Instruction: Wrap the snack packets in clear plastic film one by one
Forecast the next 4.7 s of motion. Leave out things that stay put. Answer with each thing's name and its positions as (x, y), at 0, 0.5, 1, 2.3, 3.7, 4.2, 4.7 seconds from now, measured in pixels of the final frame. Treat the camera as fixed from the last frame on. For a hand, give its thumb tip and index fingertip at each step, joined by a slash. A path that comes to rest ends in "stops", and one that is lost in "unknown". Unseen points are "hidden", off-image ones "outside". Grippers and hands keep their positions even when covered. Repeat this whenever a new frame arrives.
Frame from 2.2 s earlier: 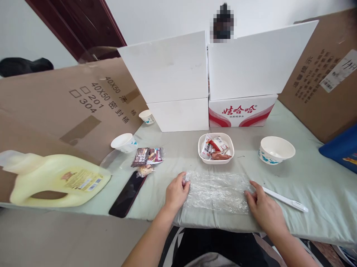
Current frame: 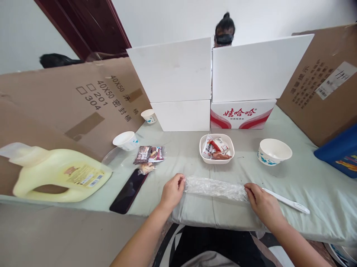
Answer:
clear plastic film: (215, 189) (215, 187) (218, 194) (218, 201) (222, 199) (219, 198) (216, 194)
left hand: (183, 180)/(185, 180) (200, 184)/(203, 174) (195, 194)/(196, 183) (218, 218)/(222, 206) (216, 204)/(223, 191) (213, 199)/(218, 192) (217, 201)/(216, 188)
right hand: (247, 189)/(245, 188) (226, 192)/(226, 180) (237, 220)/(240, 193) (214, 181)/(212, 179) (230, 210)/(222, 211) (219, 188)/(220, 189) (223, 191)/(218, 188)

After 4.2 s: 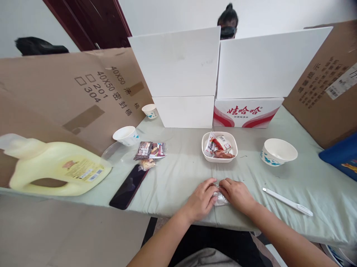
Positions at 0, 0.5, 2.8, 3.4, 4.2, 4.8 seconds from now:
clear plastic film: hidden hidden (204, 177) (213, 184) (209, 191) (204, 191)
dark brown snack packet: (144, 151) (144, 151) (207, 180) (214, 186) (214, 193) (206, 189)
white utility knife: (288, 202) (288, 202) hidden (224, 193) (269, 195) (269, 195)
left hand: (215, 198)/(220, 191) (218, 200)/(218, 187) (191, 186)/(195, 189) (204, 198)/(204, 193) (197, 192)/(198, 189) (191, 198)/(199, 188)

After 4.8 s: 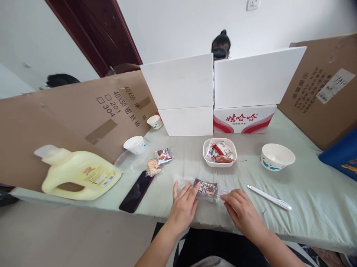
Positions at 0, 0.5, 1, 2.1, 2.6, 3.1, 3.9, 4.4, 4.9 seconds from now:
clear plastic film: (205, 193) (206, 207) (206, 207) hidden (209, 201) (209, 200) (206, 203) (209, 199) (209, 201)
dark brown snack packet: (206, 190) (205, 189) (207, 190) (207, 142) (209, 139) (212, 142) (218, 149) (212, 151) (212, 151)
left hand: (193, 200)/(201, 190) (205, 208)/(212, 206) (202, 197)/(204, 184) (211, 143)/(207, 146) (211, 138)/(210, 140) unknown
right hand: (227, 205)/(221, 199) (225, 203)/(222, 201) (217, 207)/(218, 185) unknown

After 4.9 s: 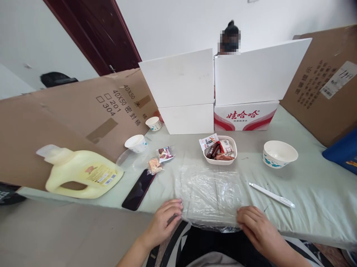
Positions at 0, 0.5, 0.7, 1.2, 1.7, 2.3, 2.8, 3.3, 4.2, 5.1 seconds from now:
clear plastic film: (210, 199) (215, 196) (214, 194) (215, 194) (217, 196) (216, 199) (218, 198) (218, 195) (233, 210) (229, 196)
left hand: (177, 214)/(181, 215) (187, 185)/(187, 182) (185, 183)/(184, 176) (195, 178)/(194, 176) (215, 203)/(216, 182) (186, 217)/(192, 202) (187, 190)/(191, 191) (200, 189)/(202, 181) (238, 242)/(241, 223) (225, 207)/(229, 199)
right hand: (241, 224)/(237, 226) (241, 203)/(241, 187) (240, 189)/(238, 184) (238, 185)/(236, 181) (233, 191)/(231, 181) (248, 229)/(240, 217) (250, 202)/(246, 198) (234, 200)/(234, 188) (263, 244)/(257, 244) (225, 180)/(222, 174)

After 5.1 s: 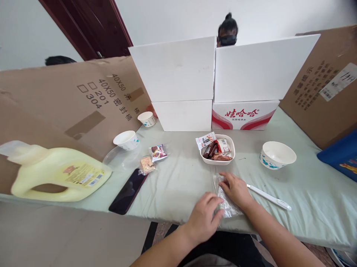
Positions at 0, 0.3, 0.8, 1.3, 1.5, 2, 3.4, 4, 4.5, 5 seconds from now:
clear plastic film: hidden hidden hidden hidden hidden hidden hidden (167, 157) (217, 196) (214, 198)
white and purple snack packet: (158, 152) (158, 152) (158, 152) (158, 152) (158, 152) (158, 152) (158, 152) (166, 159) (215, 197) (211, 198)
white utility knife: (269, 197) (269, 197) (269, 197) (269, 197) (269, 197) (269, 197) (269, 197) (265, 196) (268, 199) (229, 204)
left hand: (223, 211)/(227, 203) (220, 189)/(222, 191) (225, 199)/(230, 190) (224, 204)/(231, 186) (217, 195)/(226, 178) (225, 197)/(224, 189) (213, 192)/(217, 185) (174, 157)/(173, 153) (210, 203)/(212, 194) (212, 209)/(205, 187)
right hand: (223, 181)/(220, 174) (227, 179)/(226, 170) (238, 234)/(227, 218) (231, 209)/(228, 209) (227, 187)/(225, 188) (228, 182)/(228, 183) unknown

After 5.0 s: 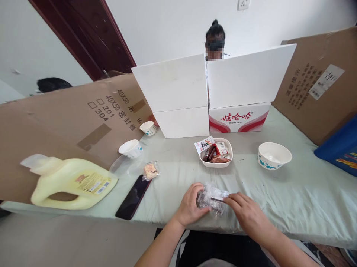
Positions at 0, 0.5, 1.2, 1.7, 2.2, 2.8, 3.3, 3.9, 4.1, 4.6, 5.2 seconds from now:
clear plastic film: (213, 199) (212, 197) (208, 207) (209, 200) (202, 202) (204, 200) (212, 200) (215, 203) (217, 203) (222, 204) (214, 202)
white and purple snack packet: (211, 200) (210, 197) (206, 203) (210, 201) (204, 171) (226, 146) stops
white utility knife: (229, 204) (269, 193) stops
left hand: (212, 210)/(205, 189) (197, 188)/(198, 186) (203, 225)/(206, 223) (204, 206)/(208, 191) (207, 176)/(203, 166) (227, 142)/(223, 144) (213, 198)/(216, 188) (214, 209)/(215, 187) (216, 202)/(216, 187) (217, 204)/(215, 185) (181, 228)/(186, 207)
right hand: (238, 208)/(224, 201) (225, 206)/(225, 187) (236, 235)/(229, 232) (228, 207)/(223, 197) (224, 211)/(222, 198) (225, 209)/(222, 199) (232, 209)/(229, 194) (230, 226)/(228, 218) (237, 222)/(232, 219) (232, 202)/(234, 182) (256, 241)/(244, 218)

